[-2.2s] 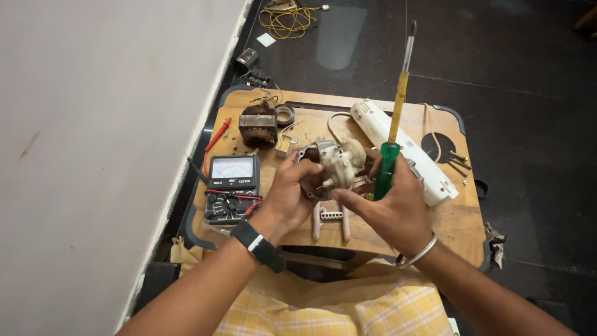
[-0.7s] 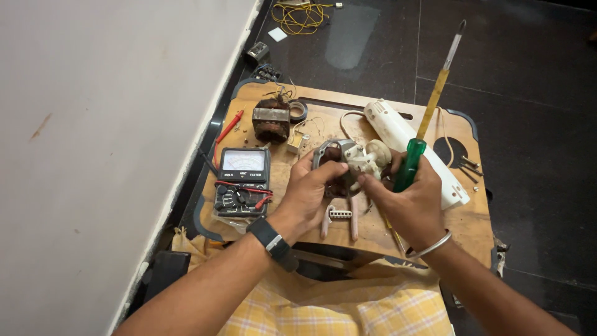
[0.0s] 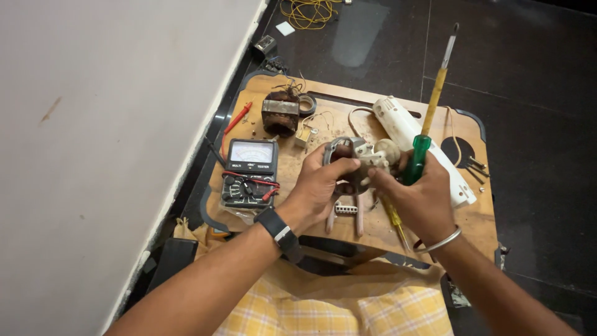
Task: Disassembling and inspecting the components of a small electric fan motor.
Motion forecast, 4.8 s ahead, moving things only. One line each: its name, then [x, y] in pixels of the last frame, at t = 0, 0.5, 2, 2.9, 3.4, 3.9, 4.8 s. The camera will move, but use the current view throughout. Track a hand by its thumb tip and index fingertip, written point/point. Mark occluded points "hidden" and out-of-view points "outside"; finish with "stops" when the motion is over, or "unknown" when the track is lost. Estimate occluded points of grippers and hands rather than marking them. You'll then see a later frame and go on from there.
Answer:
long screwdriver with green handle and yellow shaft: [432, 108] [452, 96] [422, 105] [423, 100] [468, 87] [438, 103] [395, 128]
grey metal motor end cover: [345, 164] [341, 163] [349, 161] [351, 161] [323, 145] [322, 146] [330, 150]
off-white plastic gearbox: [377, 159] [375, 167] [376, 172] [378, 177] [374, 186] stops
left hand: [355, 161]/[351, 153] [356, 160]/[351, 151] [368, 174]/[362, 162] [368, 173]/[362, 162] [340, 144]/[333, 136] [336, 140]/[330, 132] [312, 130]/[320, 132]
right hand: [373, 173]/[395, 171] [405, 152]/[418, 164] [381, 163]/[395, 176] [375, 166]/[383, 167] [406, 143]/[418, 145] [425, 136]/[425, 145] [387, 177]/[396, 178]

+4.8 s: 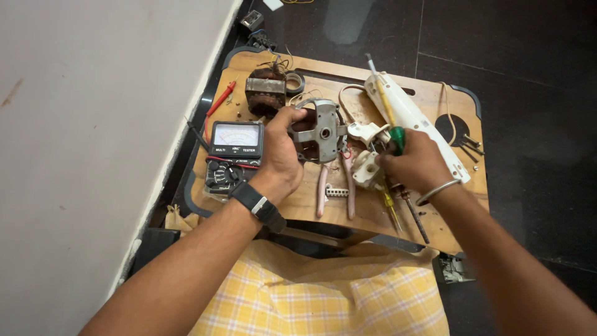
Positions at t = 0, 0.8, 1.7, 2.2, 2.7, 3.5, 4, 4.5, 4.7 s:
long screwdriver with green handle and yellow shaft: [387, 108] [428, 98] [456, 76] [457, 78] [456, 78] [456, 87] [451, 78] [464, 83] [460, 88]
grey metal motor end cover: [318, 131] [321, 131] [312, 156] [310, 160] [302, 159] [280, 155] stops
off-white plastic gearbox: [369, 169] [389, 150] [384, 146] [381, 144] [377, 145] [362, 131] [356, 133] [348, 132] [347, 131]
left hand: [299, 110]/[308, 113] [307, 113]/[312, 120] [318, 156]/[308, 136] [309, 149]/[302, 137] [324, 139]/[312, 135] [364, 150]/[352, 109] [364, 154]/[353, 109] [358, 151]/[361, 109] [348, 151]/[359, 112]
right hand: [378, 160]/[387, 161] [396, 132]/[412, 132] [390, 130]/[419, 136] [392, 128]/[415, 138] [391, 130]/[414, 143] [394, 128]/[419, 137] [376, 150]/[405, 142] [379, 147]/[407, 148] [383, 140]/[403, 148]

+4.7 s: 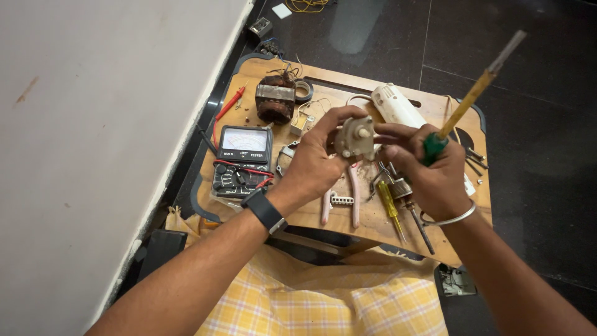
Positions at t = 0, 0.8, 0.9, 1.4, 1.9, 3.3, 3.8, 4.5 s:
long screwdriver with green handle and yellow shaft: [469, 99] [393, 126] [394, 126] [397, 127] [400, 129] [409, 129] [405, 136] [415, 114]
off-white plastic gearbox: [355, 138] [307, 98] [308, 98] [311, 101] [312, 104] [320, 112] stops
left hand: [354, 158]/[367, 119] [295, 118]/[317, 74] [295, 117]/[316, 74] [298, 118]/[320, 78] [297, 115]/[325, 86] [298, 122]/[332, 96] [296, 119]/[328, 90] [301, 126]/[331, 90]
right hand: [390, 149]/[410, 157] [423, 152]/[427, 139] [423, 151]/[426, 140] [423, 151]/[426, 141] [429, 148]/[425, 144] [465, 119]/[449, 125] [444, 145]/[426, 163] [515, 99]/[473, 123]

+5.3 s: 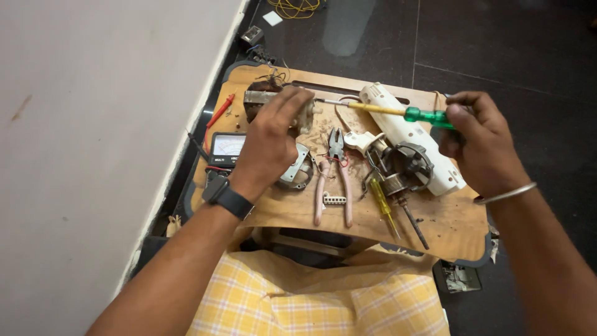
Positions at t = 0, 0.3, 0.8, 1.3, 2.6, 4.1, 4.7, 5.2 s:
long screwdriver with green handle and yellow shaft: [396, 111] [392, 116] [396, 113] [398, 112] [408, 108] [405, 107] [426, 102] [402, 117]
left hand: [281, 128]/[309, 93] [283, 127]/[310, 95] [283, 128]/[313, 95] [286, 130]/[314, 96] [322, 137]/[321, 100] [318, 133]/[317, 94] [312, 128]/[304, 87] [295, 133]/[308, 90]
right hand: [455, 107]/[448, 106] [457, 113]/[442, 138] [466, 103]/[441, 124] [487, 89]/[442, 108] [469, 112]/[468, 94] [450, 114]/[452, 106] [495, 98]/[491, 105] [469, 108]/[464, 105]

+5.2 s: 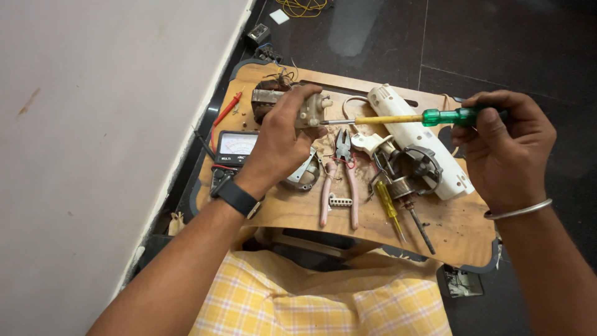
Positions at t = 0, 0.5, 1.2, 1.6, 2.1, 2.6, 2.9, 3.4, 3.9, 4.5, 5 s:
long screwdriver with green handle and yellow shaft: [414, 119] [413, 119] [400, 131] [397, 137] [400, 132] [401, 129] [403, 128] [404, 126] [406, 124] [406, 124] [412, 123]
left hand: [304, 132]/[320, 89] [318, 133]/[326, 92] [299, 133]/[316, 91] [315, 135]/[314, 93] [300, 138]/[316, 96] [299, 138]/[314, 97] [302, 136]/[314, 95] [315, 135]/[314, 93] [317, 135]/[316, 96] [307, 135]/[316, 97] [315, 134]/[318, 95]
right hand: [485, 111]/[479, 108] [481, 108]/[476, 106] [444, 139]/[442, 135] [444, 133]/[431, 141] [455, 122]/[444, 121] [486, 108]/[449, 113] [454, 131]/[455, 118] [441, 135]/[448, 118] [448, 134]/[454, 114] [456, 120]/[459, 106] [453, 126]/[454, 113]

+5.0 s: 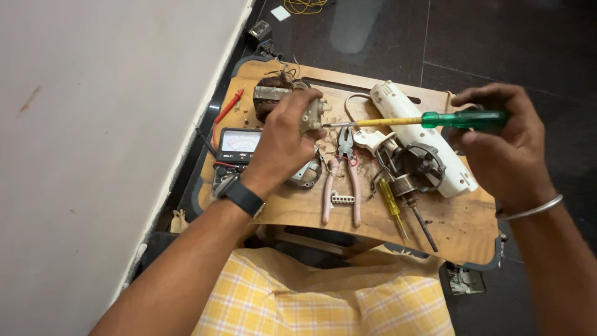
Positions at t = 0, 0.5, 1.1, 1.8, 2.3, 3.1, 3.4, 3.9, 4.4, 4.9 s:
right hand: [456, 123]/[457, 111] [465, 117]/[466, 98] [468, 126]/[459, 139] [450, 124]/[455, 112] [465, 121]/[463, 106] [463, 119]/[466, 108] [468, 111]/[457, 112] [464, 122]/[453, 116] [472, 114]/[485, 91] [466, 130]/[484, 107]

